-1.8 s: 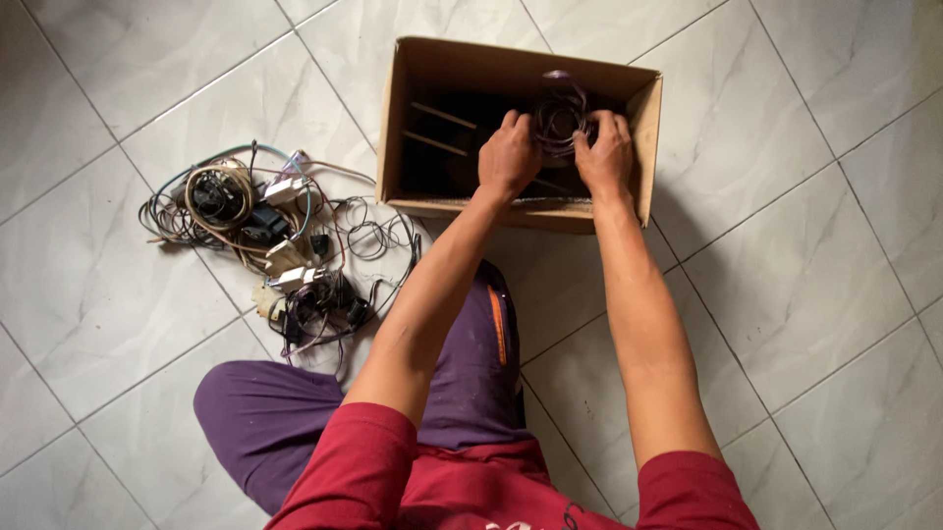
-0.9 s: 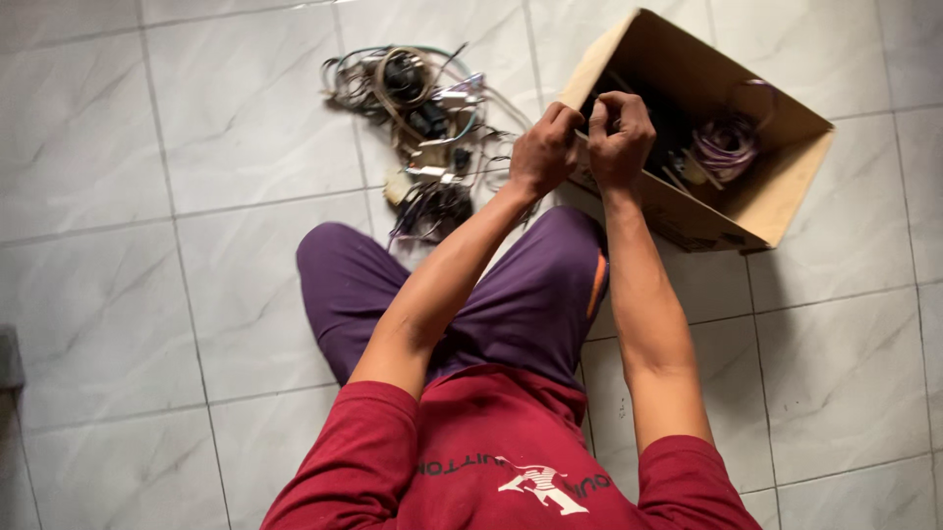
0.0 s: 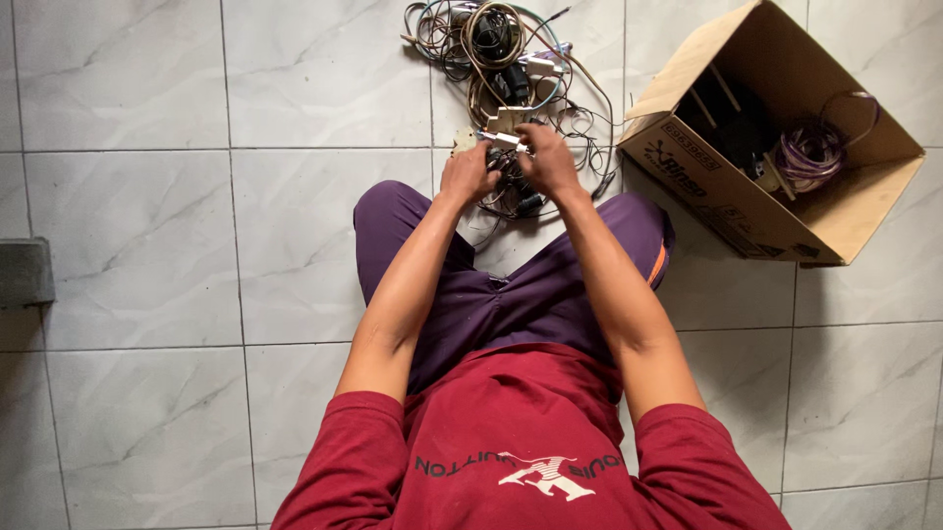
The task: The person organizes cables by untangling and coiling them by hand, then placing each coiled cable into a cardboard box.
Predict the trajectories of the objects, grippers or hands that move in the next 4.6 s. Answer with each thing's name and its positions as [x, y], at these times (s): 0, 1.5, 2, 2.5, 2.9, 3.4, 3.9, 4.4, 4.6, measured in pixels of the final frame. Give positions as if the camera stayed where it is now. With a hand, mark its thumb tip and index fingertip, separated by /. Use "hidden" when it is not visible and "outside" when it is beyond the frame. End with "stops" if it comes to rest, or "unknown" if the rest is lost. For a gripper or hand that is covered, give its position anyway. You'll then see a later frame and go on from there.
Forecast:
purple and tan cable with black plug: [513, 180] [551, 127] [548, 95] [494, 87] [490, 134] [515, 117] [562, 115] [567, 134] [586, 100]
left hand: [497, 172]/[484, 143] [516, 165]/[519, 150] [507, 112]/[503, 123] [487, 84]/[488, 101] [466, 115]/[461, 125] [495, 110]/[491, 129] [526, 147]/[523, 146] [547, 144]/[551, 157] [580, 129]/[596, 146]
right hand: [520, 151]/[516, 131] [589, 100]/[588, 96] [568, 117]/[589, 84] [525, 176]/[532, 157] [541, 156]/[546, 163] [556, 120]/[550, 130] [612, 88]/[605, 88] [623, 90]/[597, 95] [610, 105]/[575, 109]

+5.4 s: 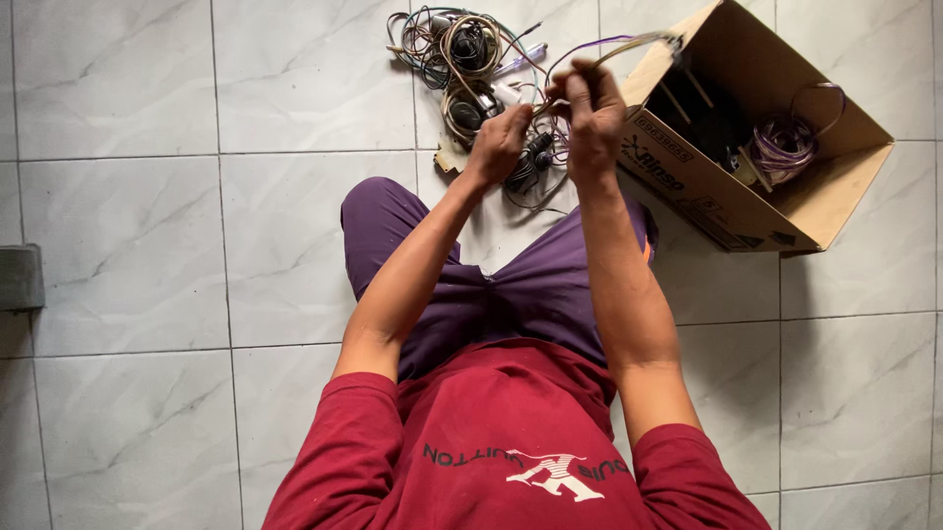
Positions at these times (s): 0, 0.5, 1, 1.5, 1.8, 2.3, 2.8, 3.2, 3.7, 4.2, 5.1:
purple and tan cable with black plug: [567, 81] [527, 90] [543, 76] [556, 90] [556, 73] [557, 86] [537, 81] [533, 78] [500, 106] [529, 117] [530, 97]
left hand: [519, 103]/[527, 128] [497, 55]/[521, 78] [519, 65]/[514, 109] [509, 92]/[529, 134] [527, 69]/[530, 107] [503, 89]/[526, 114] [513, 54]/[518, 79] [505, 61]/[527, 75] [462, 56]/[461, 43] [474, 82]/[493, 88] [514, 116]/[530, 132]
right hand: [574, 76]/[571, 62] [522, 109]/[511, 112] [525, 122]/[510, 106] [548, 90]/[535, 88] [511, 129]/[507, 118] [549, 86]/[532, 102] [513, 109]/[516, 87] [522, 98]/[507, 88] [509, 149]/[511, 147] [536, 150]/[540, 145] [518, 114]/[524, 107]

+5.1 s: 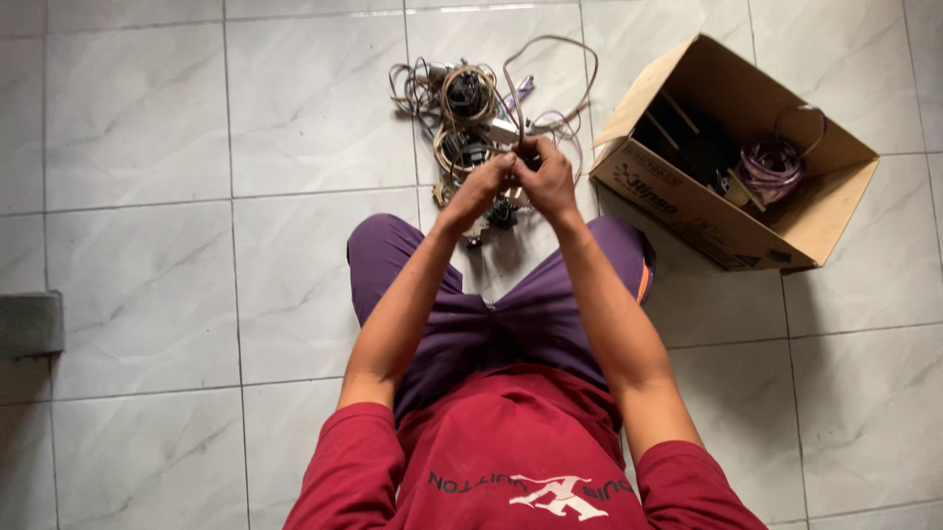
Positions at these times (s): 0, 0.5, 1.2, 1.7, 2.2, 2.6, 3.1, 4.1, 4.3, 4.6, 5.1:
purple and tan cable with black plug: [523, 140] [518, 148] [488, 142] [513, 169] [499, 154] [474, 134] [467, 149] [483, 193] [478, 200] [473, 198] [459, 134]
left hand: [508, 157]/[526, 170] [493, 155]/[512, 159] [470, 158]/[482, 143] [507, 181]/[512, 194] [477, 151]/[497, 168] [430, 116]/[456, 114] [455, 128]/[475, 130] [492, 165]/[494, 191] [480, 160]/[485, 199] [471, 188]/[476, 199] [411, 121]/[435, 131]
right hand: [512, 156]/[518, 148] [494, 174]/[502, 162] [509, 166]/[507, 166] [519, 155]/[510, 142] [534, 143]/[528, 141] [520, 160]/[518, 160] [509, 188]/[482, 181] [481, 200]/[497, 174] [492, 186]/[502, 169] [521, 160]/[522, 161] [541, 145]/[538, 142]

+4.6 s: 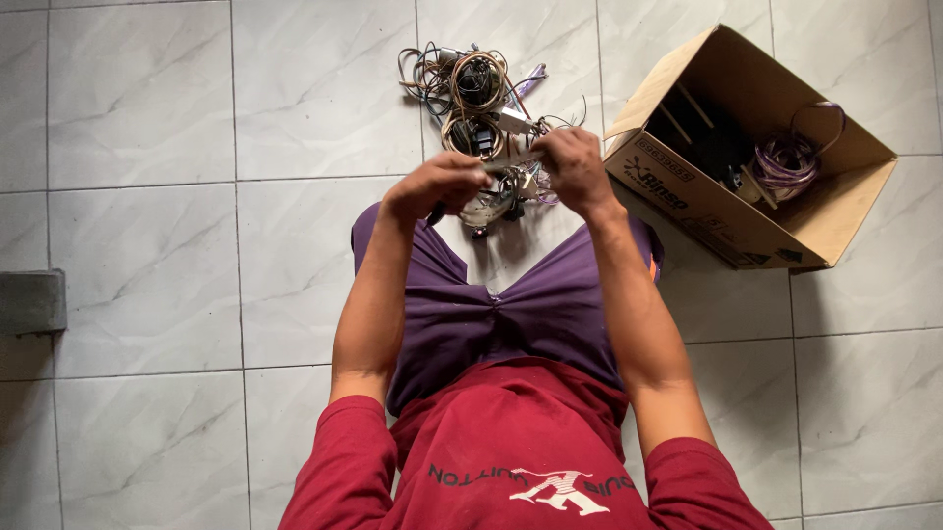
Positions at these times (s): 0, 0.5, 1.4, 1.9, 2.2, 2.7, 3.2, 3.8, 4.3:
purple and tan cable with black plug: [483, 188] [471, 123] [480, 151] [497, 183] [483, 157] [474, 135] [463, 127] [478, 136] [496, 160]
left hand: [482, 178]/[486, 189] [423, 107]/[447, 118] [490, 130]/[494, 140] [500, 150]/[502, 190] [481, 133]/[483, 156] [428, 107]/[457, 120] [405, 100]/[437, 107] [487, 123]/[491, 128] [507, 143]/[512, 148]
right hand: [532, 152]/[533, 152] [554, 137]/[551, 133] [492, 187]/[488, 183] [507, 170]/[519, 156] [536, 146]/[541, 146] [525, 154]/[519, 139] [546, 170]/[544, 133] [508, 184]/[494, 181] [500, 179]/[498, 170]

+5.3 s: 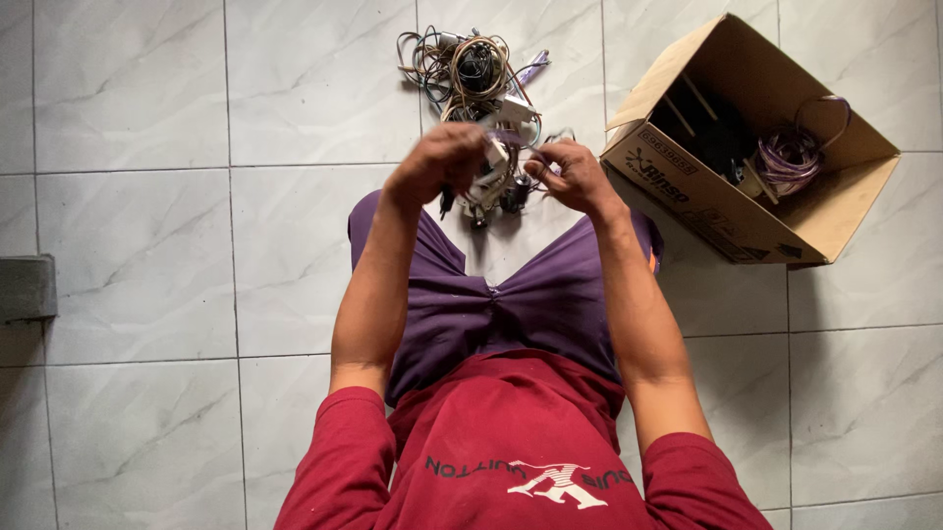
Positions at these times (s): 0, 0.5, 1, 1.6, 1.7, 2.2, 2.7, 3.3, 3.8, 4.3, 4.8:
purple and tan cable with black plug: [489, 162] [489, 132] [488, 131] [455, 108] [455, 113] [491, 146] [509, 173] [497, 171] [485, 169] [467, 131] [481, 127]
left hand: [482, 137]/[477, 158] [471, 120]/[467, 137] [462, 102]/[470, 129] [391, 72]/[419, 75] [411, 77]/[427, 70] [498, 156]/[491, 143] [505, 152]/[508, 168] [503, 155]/[496, 170] [489, 153]/[479, 166] [441, 100]/[444, 121] [465, 106]/[468, 120]
right hand: [523, 167]/[531, 166] [542, 133]/[538, 140] [578, 118]/[574, 123] [550, 179]/[524, 167] [542, 190]/[516, 174] [518, 166]/[506, 170] [529, 153]/[527, 153] [519, 164]/[525, 134] [563, 133]/[561, 128] [584, 176]/[577, 147] [515, 188]/[499, 148]

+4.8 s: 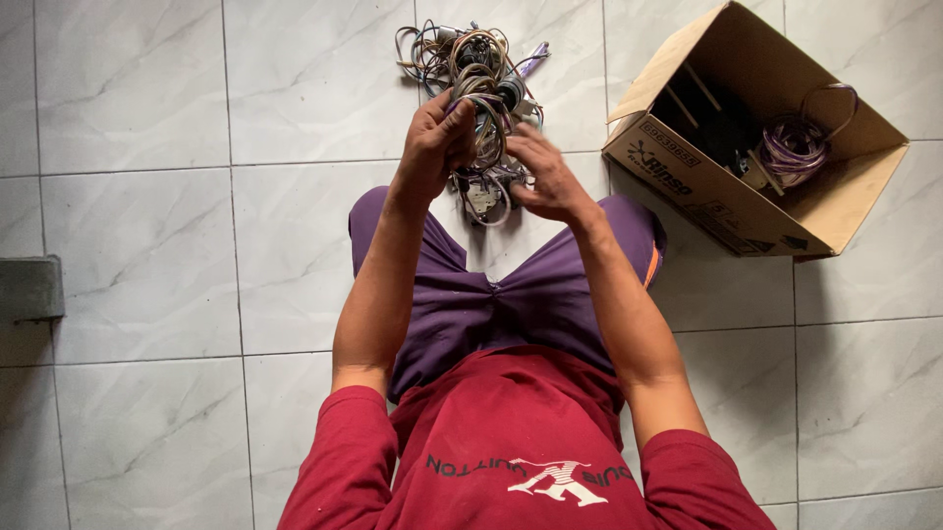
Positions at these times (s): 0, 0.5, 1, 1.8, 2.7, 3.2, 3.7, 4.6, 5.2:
purple and tan cable with black plug: [480, 121] [488, 121] [460, 106] [483, 137] [479, 138] [421, 98] [406, 101] [488, 146] [506, 173]
left hand: [463, 100]/[467, 114] [468, 98]/[481, 112] [410, 69]/[425, 91] [506, 127]/[485, 124] [470, 97]/[483, 118] [368, 59]/[393, 80] [348, 73]/[375, 86] [505, 140]/[493, 144] [522, 169]/[522, 166]
right hand: [516, 182]/[500, 141] [493, 176]/[487, 128] [512, 176]/[517, 180] [492, 169]/[490, 157] [524, 158]/[531, 165] [519, 190]/[519, 182] [518, 204]/[520, 184] [496, 176]/[495, 160] [514, 157]/[529, 142]

